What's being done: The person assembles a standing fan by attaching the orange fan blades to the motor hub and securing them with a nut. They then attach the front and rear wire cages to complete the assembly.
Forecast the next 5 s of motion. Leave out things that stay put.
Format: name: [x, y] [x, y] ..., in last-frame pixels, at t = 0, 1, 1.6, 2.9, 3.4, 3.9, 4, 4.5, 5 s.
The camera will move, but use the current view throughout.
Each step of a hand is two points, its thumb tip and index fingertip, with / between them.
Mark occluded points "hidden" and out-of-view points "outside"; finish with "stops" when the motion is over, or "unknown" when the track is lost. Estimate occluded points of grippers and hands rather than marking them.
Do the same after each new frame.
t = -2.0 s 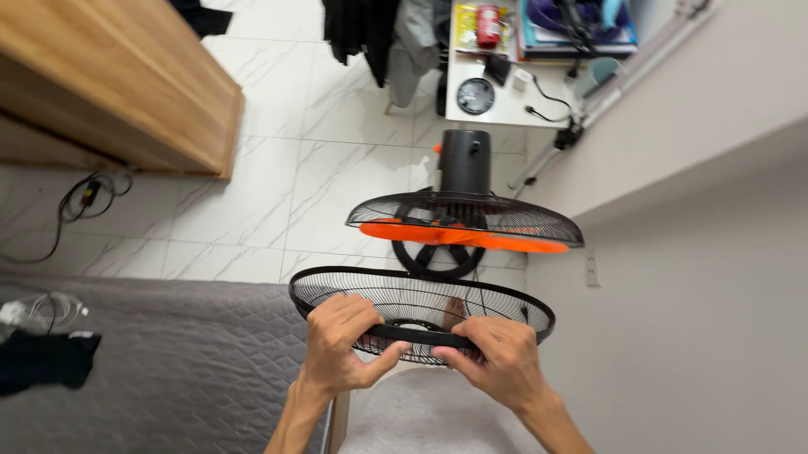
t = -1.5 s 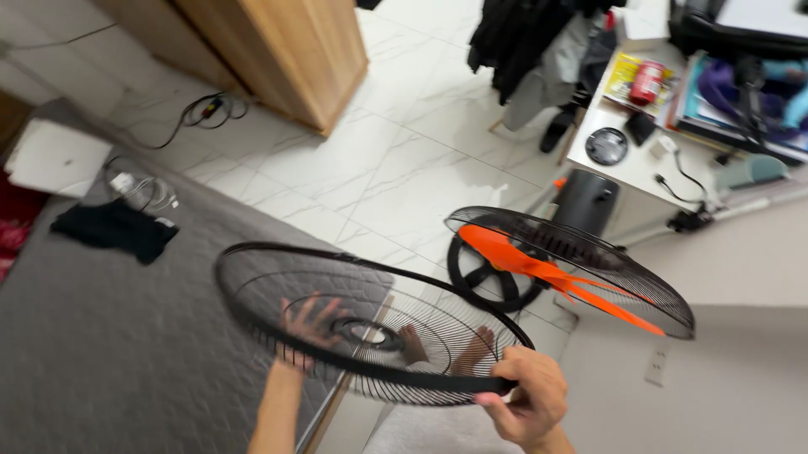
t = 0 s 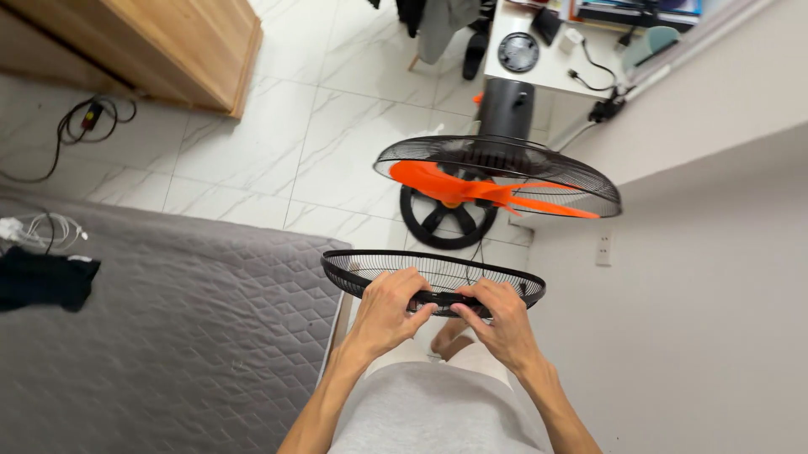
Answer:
black wire front fan cage: [433, 282] [473, 272] [458, 283] [449, 280] [456, 296] [467, 269] [472, 271] [484, 279] [491, 276]
left hand: [432, 311]/[425, 296] [482, 297]/[476, 286] [467, 299]/[456, 294] [462, 316]/[460, 303] [377, 250]/[370, 273] [318, 236]/[334, 271] [313, 238]/[327, 275] [355, 237]/[355, 279] [365, 230]/[365, 275]
right hand: [453, 309]/[457, 292] [492, 300]/[504, 289] [477, 303]/[485, 287] [475, 314]/[482, 296] [612, 268]/[575, 261] [625, 239]/[600, 247] [639, 237]/[610, 238] [613, 218]/[591, 243] [581, 223]/[578, 242]

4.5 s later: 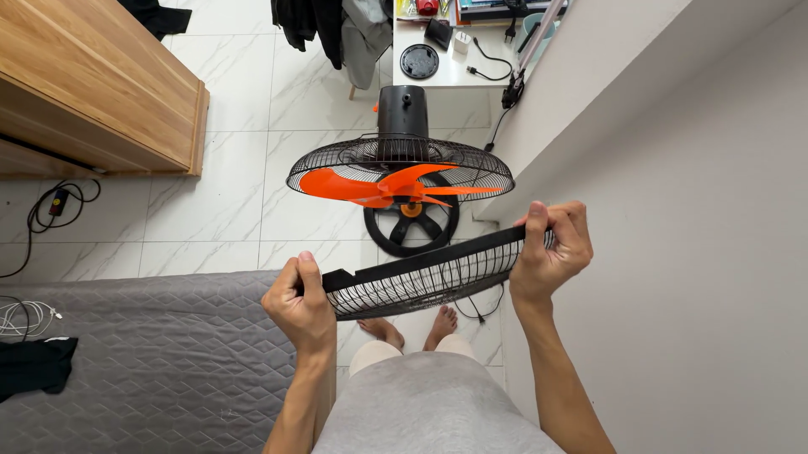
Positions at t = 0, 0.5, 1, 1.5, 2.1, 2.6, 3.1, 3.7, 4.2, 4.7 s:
black wire front fan cage: [427, 275] [428, 271] [437, 267] [420, 261] [428, 266] [450, 257] [494, 269] [515, 297] [516, 243] [545, 337]
left hand: [303, 253]/[310, 292] [308, 244]/[316, 287] [324, 240]/[332, 283] [254, 249]/[269, 285] [262, 267]/[275, 308] [273, 269]/[287, 310] [273, 276]/[282, 317] [296, 288]/[308, 327] [294, 285]/[298, 322] [276, 303]/[322, 323]
right hand: [536, 201]/[524, 227] [501, 210]/[502, 227] [449, 244]/[475, 236] [590, 201]/[552, 197] [583, 188]/[556, 196] [539, 234]/[532, 238] [519, 241]/[505, 238] [502, 249]/[484, 240] [473, 250]/[456, 247] [481, 251]/[468, 251]

